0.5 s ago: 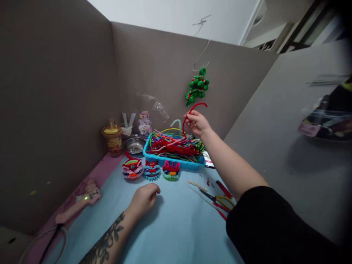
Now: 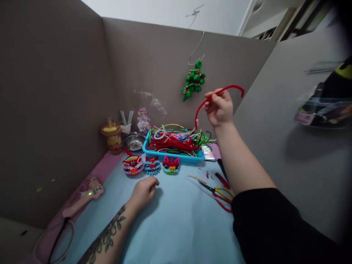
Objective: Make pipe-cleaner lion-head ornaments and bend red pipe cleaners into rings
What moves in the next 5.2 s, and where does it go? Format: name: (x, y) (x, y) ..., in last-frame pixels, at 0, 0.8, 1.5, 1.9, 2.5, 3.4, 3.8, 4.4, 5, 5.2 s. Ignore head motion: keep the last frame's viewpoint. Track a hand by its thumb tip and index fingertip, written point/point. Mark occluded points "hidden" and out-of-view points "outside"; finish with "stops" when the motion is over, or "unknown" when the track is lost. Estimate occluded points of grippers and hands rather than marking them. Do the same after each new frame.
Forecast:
red pipe cleaner: (215, 94) (201, 183) (188, 192) (194, 192) (192, 204) (190, 191) (192, 194) (186, 197) (182, 207) (181, 207)
left hand: (152, 187)/(159, 187) (182, 169)/(183, 169) (169, 181)/(169, 179) (177, 175)/(180, 178) (181, 195)/(183, 196) (175, 175)/(176, 175) (176, 178)/(176, 179) (172, 171)/(172, 167) (182, 188)/(180, 181) (183, 191)/(181, 186)
right hand: (209, 97)/(212, 95) (200, 184)/(202, 182) (205, 186)/(200, 191) (213, 184)/(207, 187) (203, 198)/(197, 207) (210, 190)/(210, 177) (212, 183)/(208, 176) (205, 182)/(203, 177) (187, 184)/(184, 180) (183, 187)/(177, 182)

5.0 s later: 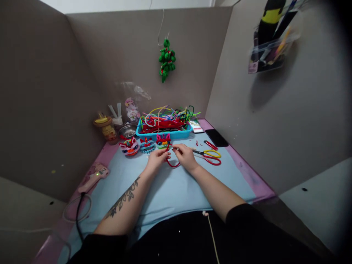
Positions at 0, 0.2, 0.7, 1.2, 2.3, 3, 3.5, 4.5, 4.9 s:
left hand: (170, 152)/(169, 149) (172, 154)/(171, 152) (169, 152)/(166, 154) (164, 147)/(162, 151) (162, 153)/(163, 143) (164, 151)/(164, 149) (167, 155)/(167, 151) (165, 149)/(165, 150) (167, 151)/(167, 154)

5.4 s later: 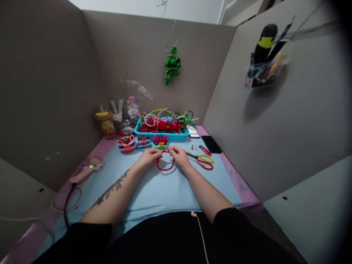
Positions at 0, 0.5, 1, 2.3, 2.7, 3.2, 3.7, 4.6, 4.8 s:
red pipe cleaner: (166, 169) (160, 155) (164, 152) (162, 170) (160, 171) (162, 171) (162, 170) (162, 172) (164, 173)
left hand: (164, 153)/(161, 155) (154, 144)/(152, 145) (157, 145)/(155, 147) (163, 154)/(164, 153) (164, 156)/(165, 149) (164, 157)/(162, 155) (161, 155)/(164, 154) (163, 157)/(162, 161) (164, 158)/(163, 161)
right hand: (169, 149)/(167, 150) (164, 156)/(162, 153) (168, 150)/(168, 152) (166, 154)/(164, 152) (165, 155)/(163, 154) (168, 155)/(166, 157) stops

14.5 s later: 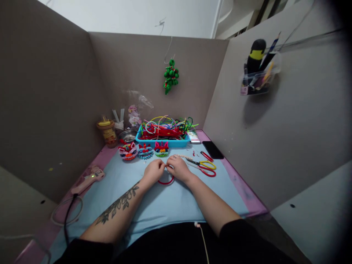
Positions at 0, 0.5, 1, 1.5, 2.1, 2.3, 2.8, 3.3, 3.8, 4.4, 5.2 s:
red pipe cleaner: (166, 183) (164, 178) (165, 175) (165, 178) stops
left hand: (163, 165)/(163, 169) (163, 160)/(163, 163) (164, 160)/(163, 157) (164, 161)/(164, 162) (162, 162)/(164, 164) (163, 163)/(164, 165) (164, 165)/(163, 169) (164, 161)/(161, 163) stops
right hand: (167, 167)/(167, 169) (170, 157)/(168, 159) (169, 162)/(170, 163) (167, 163)/(168, 164) (166, 166)/(166, 167) (166, 166)/(167, 168) (167, 164)/(167, 166) (170, 161)/(169, 163) (169, 161)/(169, 162) (169, 161)/(169, 164) (166, 162)/(166, 164)

